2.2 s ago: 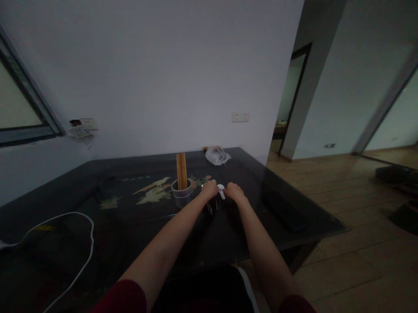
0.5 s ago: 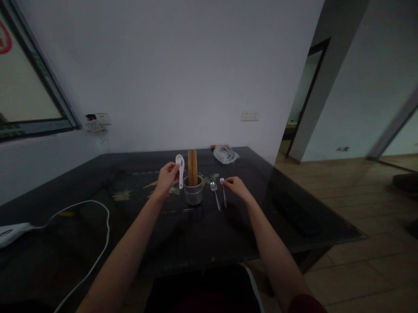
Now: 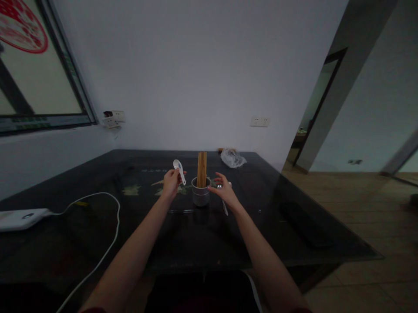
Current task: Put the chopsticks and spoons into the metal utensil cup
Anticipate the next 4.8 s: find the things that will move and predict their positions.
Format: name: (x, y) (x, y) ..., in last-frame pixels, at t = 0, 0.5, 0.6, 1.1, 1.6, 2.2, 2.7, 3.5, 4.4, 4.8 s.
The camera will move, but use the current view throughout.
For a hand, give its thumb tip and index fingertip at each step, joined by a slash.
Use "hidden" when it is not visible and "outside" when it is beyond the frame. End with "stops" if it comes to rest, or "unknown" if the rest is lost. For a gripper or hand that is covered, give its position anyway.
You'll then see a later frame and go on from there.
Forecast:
white ceramic soup spoon: (180, 170) (183, 170) (185, 169) (193, 173) (198, 178) (198, 182) stops
left hand: (180, 168)/(180, 173) (185, 169)/(182, 172) (186, 169)/(184, 171) (193, 172)/(191, 170) (195, 175)/(194, 178) (194, 179)/(193, 179) (193, 178)/(195, 175) (192, 175)/(194, 174) (188, 175)/(189, 173) (187, 186)/(189, 185)
right hand: (208, 188)/(215, 173) (198, 200)/(205, 180) (198, 200)/(205, 181) (198, 199)/(206, 181) (198, 199)/(205, 181) (198, 199)/(205, 183) (198, 200)/(206, 181) (199, 202)/(205, 180) (204, 202)/(208, 181) (214, 199)/(211, 184)

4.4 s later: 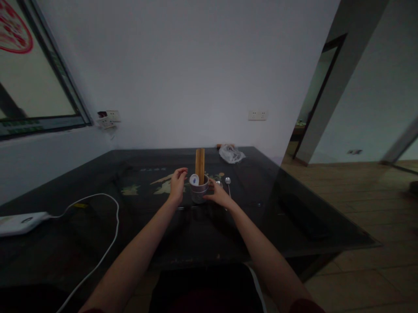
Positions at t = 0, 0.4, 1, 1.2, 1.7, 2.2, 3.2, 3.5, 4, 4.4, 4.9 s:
metal spoon with wide bowl: (218, 183) (218, 183) (218, 183) (218, 190) (217, 189) (214, 188) (212, 169) (207, 156) (197, 161) (196, 167) (197, 171)
left hand: (185, 172)/(187, 171) (186, 183)/(188, 183) (187, 181)/(190, 181) (186, 184)/(188, 180) (197, 197)/(196, 181) (201, 197)/(198, 182) stops
right hand: (203, 199)/(206, 177) (213, 195)/(210, 180) (222, 184)/(221, 185) (223, 187)/(224, 189) (222, 188)/(225, 190) (220, 190)/(223, 191) (220, 172)/(221, 173) (219, 159)/(219, 160) (207, 165)/(207, 168) (204, 172)/(204, 175) (204, 177)/(206, 177)

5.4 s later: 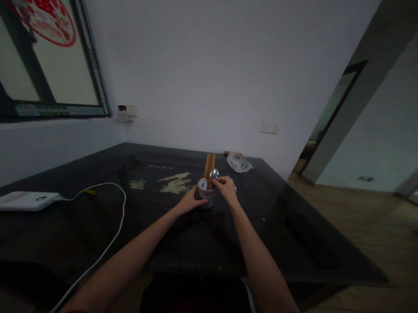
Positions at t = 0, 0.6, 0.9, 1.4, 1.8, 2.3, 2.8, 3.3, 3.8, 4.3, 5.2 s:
long thin metal spoon: (238, 193) (238, 193) (238, 193) (238, 193) (238, 193) (238, 193) (238, 193) (238, 193) (238, 193) (238, 193) (238, 205)
left hand: (207, 201)/(204, 189) (207, 202)/(204, 188) (207, 201)/(204, 188) (207, 201)/(204, 188) (207, 202)/(204, 187) (207, 202)/(204, 188) (207, 201)/(204, 187) (207, 202)/(204, 188) (204, 193)/(198, 177) (192, 178)/(192, 172) (238, 197)/(235, 192)
right hand: (213, 180)/(215, 184) (215, 177)/(217, 186) (216, 177)/(216, 181) (220, 177)/(219, 174) (220, 177)/(217, 178) (221, 177)/(219, 173) (219, 178)/(216, 180) (224, 175)/(221, 175) (243, 190)/(240, 196) (239, 196)/(238, 201) (241, 199)/(241, 202)

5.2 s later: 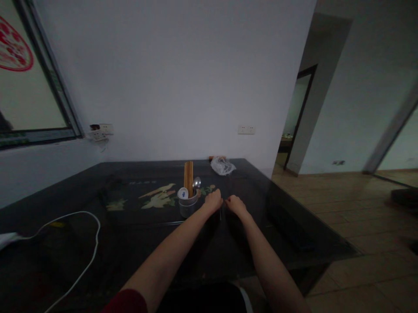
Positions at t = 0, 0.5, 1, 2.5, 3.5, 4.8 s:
long thin metal spoon: (220, 208) (219, 199) hidden (180, 168) (188, 180) (189, 182)
right hand: (226, 201)/(226, 204) (225, 202)/(225, 204) (225, 202)/(225, 205) (190, 208)/(193, 192) (186, 210)/(194, 192) (186, 210)/(194, 192)

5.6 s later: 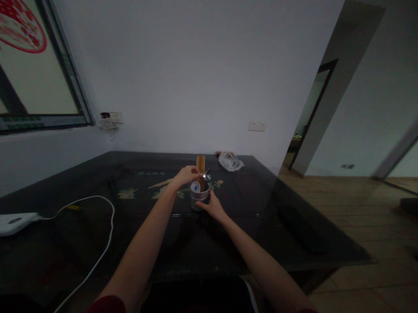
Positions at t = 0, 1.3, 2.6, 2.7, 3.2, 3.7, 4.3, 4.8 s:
white ceramic soup spoon: (195, 187) (196, 187) (224, 186) (227, 186) (237, 186) stops
metal spoon with wide bowl: (207, 179) (207, 179) (233, 180) (237, 179) (248, 180) stops
long thin metal spoon: (204, 178) (207, 174) (235, 175) (238, 174) (250, 175) stops
metal utensil cup: (201, 197) (200, 197) (227, 196) (230, 195) (240, 195) stops
left hand: (202, 174)/(200, 176) (194, 198)/(195, 189) (227, 203)/(219, 189) (230, 204)/(222, 190) (236, 206)/(233, 190) (237, 209)/(236, 192) stops
right hand: (197, 203)/(204, 186) (196, 206)/(203, 187) (225, 203)/(228, 191) (228, 202)/(232, 191) (237, 201)/(241, 190) (239, 199)/(244, 190) stops

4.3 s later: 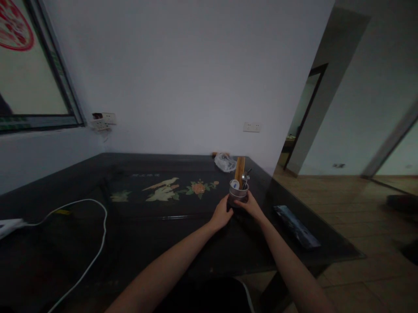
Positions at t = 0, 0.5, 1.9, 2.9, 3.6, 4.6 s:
left hand: (232, 209)/(231, 193) (231, 209)/(232, 194) (191, 207)/(188, 216) (193, 214)/(189, 222) stops
right hand: (235, 200)/(239, 190) (234, 201)/(240, 190) (204, 215)/(211, 222) (204, 216)/(213, 224) stops

